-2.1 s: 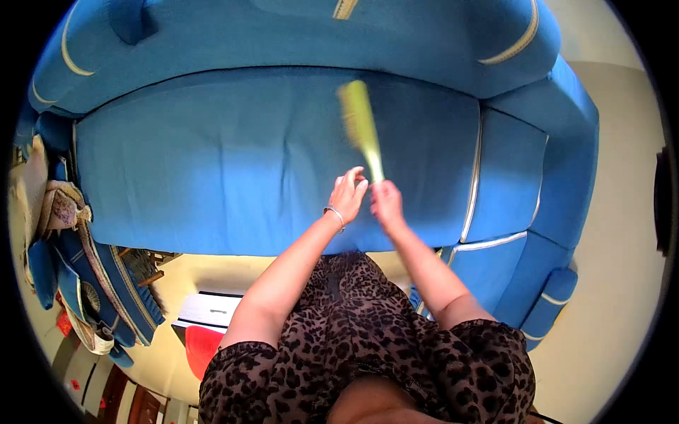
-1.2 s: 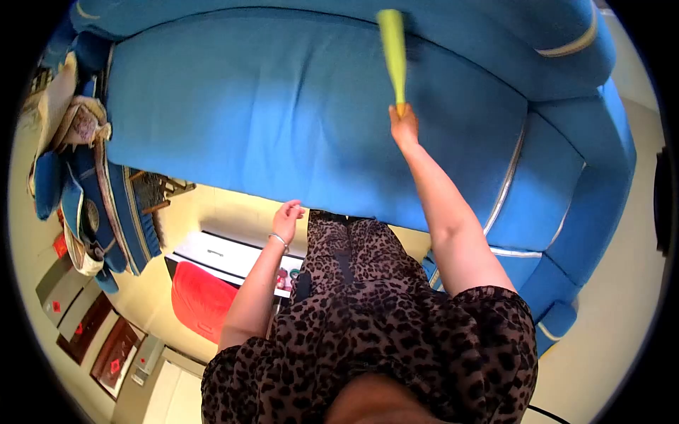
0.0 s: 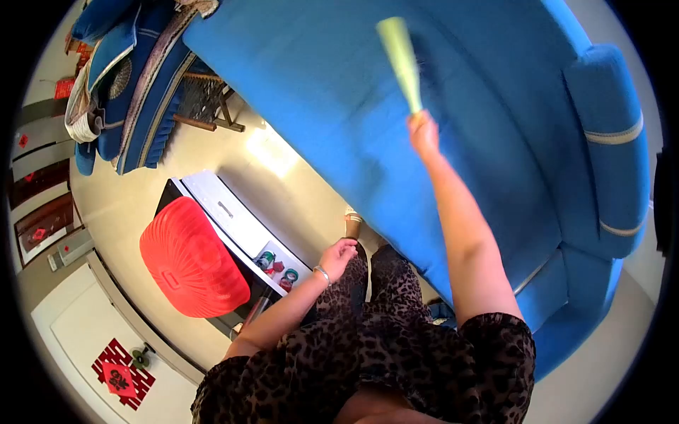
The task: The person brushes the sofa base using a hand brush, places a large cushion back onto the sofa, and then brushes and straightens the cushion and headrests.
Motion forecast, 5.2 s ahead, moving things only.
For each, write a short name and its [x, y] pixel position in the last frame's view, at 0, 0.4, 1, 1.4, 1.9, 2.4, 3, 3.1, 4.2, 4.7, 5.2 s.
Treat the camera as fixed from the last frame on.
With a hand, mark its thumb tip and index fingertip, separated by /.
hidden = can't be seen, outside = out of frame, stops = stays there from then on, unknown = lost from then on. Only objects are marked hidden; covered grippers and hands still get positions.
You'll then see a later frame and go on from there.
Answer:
light green hand brush: [405, 72] [290, 129] [412, 251] [467, 230] [445, 330] [502, 267] [441, 332] [480, 297] [502, 231] [492, 245] [492, 245]
left hand: [352, 247]/[355, 243] [330, 252]/[333, 249] [343, 244]/[346, 239] [401, 201]/[400, 198] [441, 228]/[437, 221] [461, 247]/[457, 240] [461, 252]/[458, 246] [471, 263]/[468, 255] [538, 155]/[542, 148] [532, 140]/[532, 136] [541, 161]/[543, 156]
right hand: [409, 117]/[414, 119] [316, 153]/[321, 151] [431, 292]/[434, 288] [454, 274]/[455, 276] [428, 354]/[425, 357] [489, 300]/[486, 303] [427, 350]/[423, 353] [464, 326]/[461, 328] [519, 261]/[522, 259] [558, 197]/[560, 190] [557, 190]/[557, 189]

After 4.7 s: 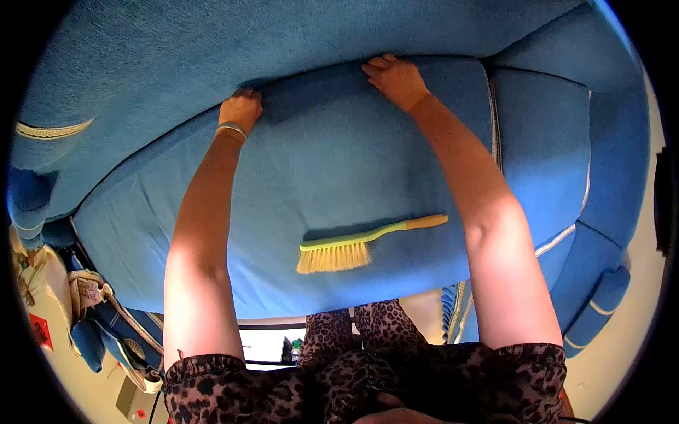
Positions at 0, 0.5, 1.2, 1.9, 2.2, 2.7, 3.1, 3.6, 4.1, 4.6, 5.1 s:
light green hand brush: [361, 240] [361, 240] [361, 240] [361, 240] [361, 240] [361, 240] [361, 240] [361, 240] [354, 238] [371, 209] [277, 256]
left hand: [256, 103]/[253, 100] [288, 101]/[284, 92] [285, 93]/[285, 86] [305, 89]/[300, 87] [310, 85]/[310, 76] [313, 88]/[291, 80] [286, 81]/[268, 81] [279, 153]/[255, 125] [284, 229]/[256, 207] [292, 296]/[273, 273] [250, 322]/[238, 322]
right hand: [375, 79]/[367, 67] [365, 73]/[365, 71] [355, 82]/[351, 67] [341, 84]/[340, 76] [336, 83]/[338, 71] [356, 75]/[370, 59] [368, 70]/[384, 57] [368, 127]/[371, 99] [383, 246]/[378, 229] [366, 252]/[374, 255] [294, 283]/[304, 272]

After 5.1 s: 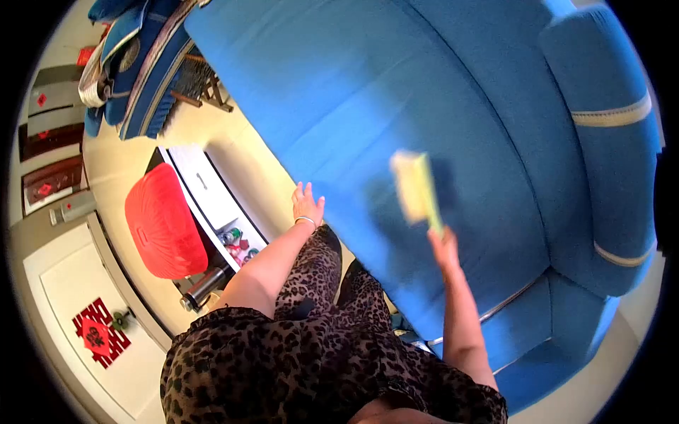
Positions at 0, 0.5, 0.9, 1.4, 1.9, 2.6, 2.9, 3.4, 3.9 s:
light green hand brush: [428, 207] [323, 214] [298, 193] [297, 120] [341, 24] [299, 23] [257, 54] [259, 42] [256, 15]
left hand: [322, 199]/[307, 184] [277, 203]/[273, 200] [246, 197]/[245, 195] [237, 170]/[236, 169] [232, 135]/[231, 135] [219, 86]/[217, 77] [218, 69]/[214, 55] unknown
right hand: [430, 233]/[435, 234] [332, 219]/[345, 219] [298, 205]/[312, 209] [288, 132]/[298, 142] [335, 29]/[328, 42] [295, 23]/[285, 35] [252, 53]/[262, 61] [247, 45]/[252, 58] [243, 13]/[251, 26]

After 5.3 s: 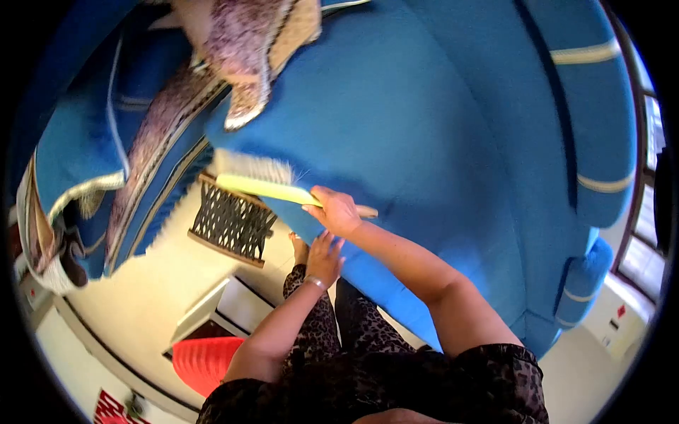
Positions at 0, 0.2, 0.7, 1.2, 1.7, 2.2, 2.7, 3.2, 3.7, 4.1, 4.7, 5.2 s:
light green hand brush: [286, 191] [344, 156] [368, 124] [402, 144] [464, 179] [368, 230] [390, 244] [217, 239] [205, 224] [283, 234] hidden hidden
left hand: [345, 258]/[339, 243] [307, 233]/[304, 219] [294, 132]/[276, 112] [298, 128]/[278, 110] [324, 141]/[304, 125] [330, 270]/[329, 262] [373, 305]/[374, 294] [241, 270]/[226, 268] [229, 232]/[215, 231] [308, 211]/[293, 195] [495, 175]/[503, 169] [498, 170]/[499, 165]
right hand: [304, 206]/[315, 198] [363, 170]/[375, 159] [379, 138]/[389, 133] [422, 152]/[429, 150] [464, 198]/[466, 204] [379, 247]/[384, 249] [381, 281]/[382, 284] [342, 250]/[356, 226] [444, 256]/[459, 250] [473, 288]/[484, 289] [508, 219]/[514, 215] [513, 218]/[515, 215]

